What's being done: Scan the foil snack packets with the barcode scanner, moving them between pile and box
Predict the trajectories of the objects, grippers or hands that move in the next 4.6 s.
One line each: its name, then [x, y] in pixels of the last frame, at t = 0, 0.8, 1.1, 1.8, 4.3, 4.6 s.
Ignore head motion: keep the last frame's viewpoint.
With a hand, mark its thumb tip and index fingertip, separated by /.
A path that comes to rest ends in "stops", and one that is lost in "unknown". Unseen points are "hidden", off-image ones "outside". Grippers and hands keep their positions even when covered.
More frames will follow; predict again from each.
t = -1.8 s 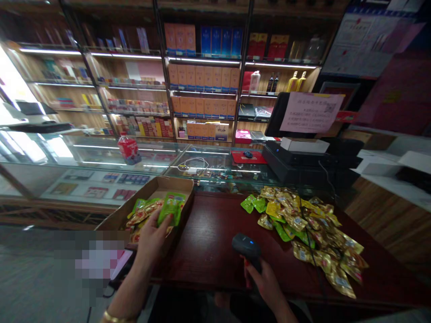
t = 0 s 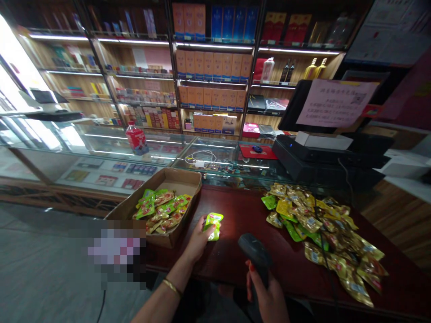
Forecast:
black barcode scanner: [255, 252] [264, 243] [261, 244] [256, 246] hidden hidden
green foil snack packet: [213, 225] [171, 203] [171, 203] [171, 203] hidden hidden
green foil snack packet: [269, 202] [269, 202] [269, 202] [219, 228] hidden hidden
yellow foil snack packet: [284, 208] [284, 208] [284, 208] [284, 208] hidden [237, 215]
left hand: [217, 225]/[212, 217] [181, 195]/[175, 182] [255, 201]/[253, 193] [222, 235]/[215, 231] unknown
right hand: [252, 265]/[246, 281] [263, 255]/[254, 257] [259, 255]/[253, 261] [254, 257]/[251, 264] unknown

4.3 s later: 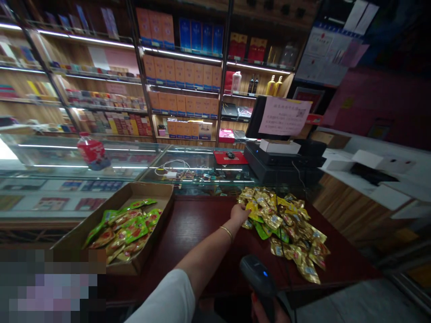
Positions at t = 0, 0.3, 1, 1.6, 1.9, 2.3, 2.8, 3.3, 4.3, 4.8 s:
black barcode scanner: hidden hidden [226, 251] [229, 252] [242, 254] [256, 265] [239, 259] [230, 256] [243, 265] [231, 265]
yellow foil snack packet: hidden [210, 227] [200, 236] [183, 230] [155, 213] hidden hidden hidden hidden hidden
green foil snack packet: hidden [254, 215] [254, 215] [254, 215] [254, 215] [255, 214] [208, 237] [199, 239] hidden hidden
gold foil snack packet: hidden hidden hidden hidden hidden hidden [232, 215] [232, 215] [234, 213] [200, 226]

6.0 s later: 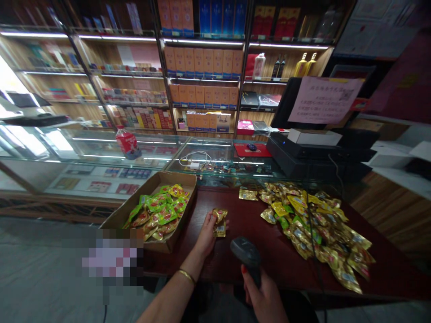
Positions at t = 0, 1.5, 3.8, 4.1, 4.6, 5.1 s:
black barcode scanner: [246, 254] [253, 260] [263, 264] [243, 254] [242, 257] [241, 257]
gold foil snack packet: [249, 194] [216, 219] hidden hidden hidden hidden
gold foil snack packet: [269, 215] [269, 215] [233, 215] [215, 222] stops
left hand: [219, 215]/[217, 214] [222, 221]/[217, 211] [236, 219]/[231, 210] [211, 222]/[209, 217] stops
right hand: [245, 269]/[245, 284] [252, 274]/[252, 290] [261, 279]/[260, 295] [242, 269]/[239, 282] [239, 270]/[238, 289] [237, 272]/[237, 288]

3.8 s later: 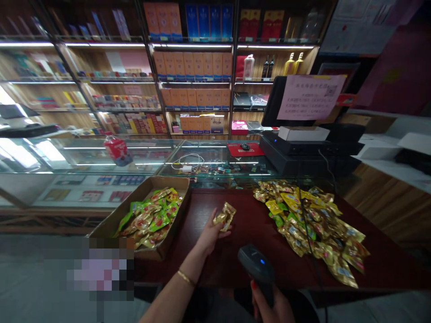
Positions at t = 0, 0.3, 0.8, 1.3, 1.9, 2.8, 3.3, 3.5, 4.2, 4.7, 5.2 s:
black barcode scanner: [256, 265] [235, 256] [234, 259] [233, 259] [242, 260] [248, 261] [251, 262] [251, 264] [242, 250] [240, 247] [235, 246]
gold foil snack packet: [225, 216] [206, 225] [205, 224] [206, 225] [147, 200] hidden hidden hidden hidden hidden hidden
yellow foil snack packet: [273, 206] [273, 206] [273, 206] [273, 206] [273, 206] [232, 212] [221, 227] [222, 224] [207, 226] [209, 227] [210, 231]
left hand: [228, 220]/[224, 211] [203, 225]/[201, 220] [200, 226]/[200, 217] [202, 225]/[201, 217] [160, 200]/[154, 190] [235, 212]/[231, 213] [222, 237]/[217, 220] [223, 231]/[221, 221] [209, 229]/[209, 221] [209, 232]/[211, 223] [208, 233]/[211, 226]
right hand: [253, 281]/[254, 297] [233, 272]/[231, 286] [230, 273]/[231, 293] [228, 275]/[230, 292] [240, 274]/[239, 289] unknown

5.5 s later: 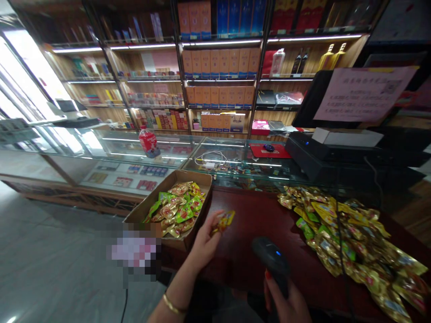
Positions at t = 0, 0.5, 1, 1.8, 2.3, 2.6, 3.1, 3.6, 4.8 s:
black barcode scanner: [271, 258] [303, 277] [321, 290] [265, 256] [262, 246] [260, 246] [264, 247] [266, 247] [266, 251]
yellow foil snack packet: [224, 221] [198, 187] stops
green foil snack packet: [305, 229] [305, 229] [292, 219] [234, 231] [235, 232] [236, 234] [241, 238] [239, 233] [242, 238]
left hand: [221, 226]/[221, 212] [265, 202]/[264, 196] [284, 213]/[281, 217] [234, 216]/[235, 219] [234, 218]/[237, 223] [237, 218]/[239, 224] [241, 222]/[244, 229] [242, 229]/[242, 220] [244, 237]/[243, 223]
right hand: [268, 270]/[268, 291] [304, 292]/[295, 308] [315, 300]/[307, 322] [261, 271]/[260, 288] [259, 258]/[259, 274] [259, 259]/[257, 271] [261, 258]/[259, 273] [263, 259]/[258, 264] [261, 264]/[259, 258]

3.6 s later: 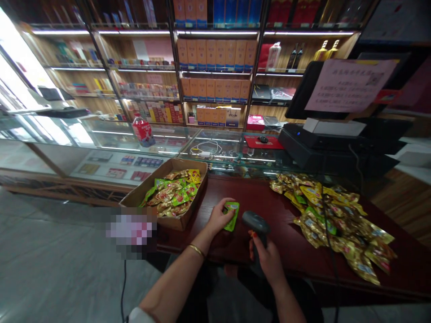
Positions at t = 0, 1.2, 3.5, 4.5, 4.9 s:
black barcode scanner: [255, 224] [256, 228] hidden [257, 235] [260, 237]
green foil snack packet: [231, 215] [235, 221] [154, 204] stops
gold foil snack packet: hidden hidden hidden [230, 204] [231, 213]
left hand: [234, 211]/[234, 203] [236, 219]/[235, 206] [298, 219]/[295, 200] [220, 217]/[227, 216] [230, 219]/[224, 202]

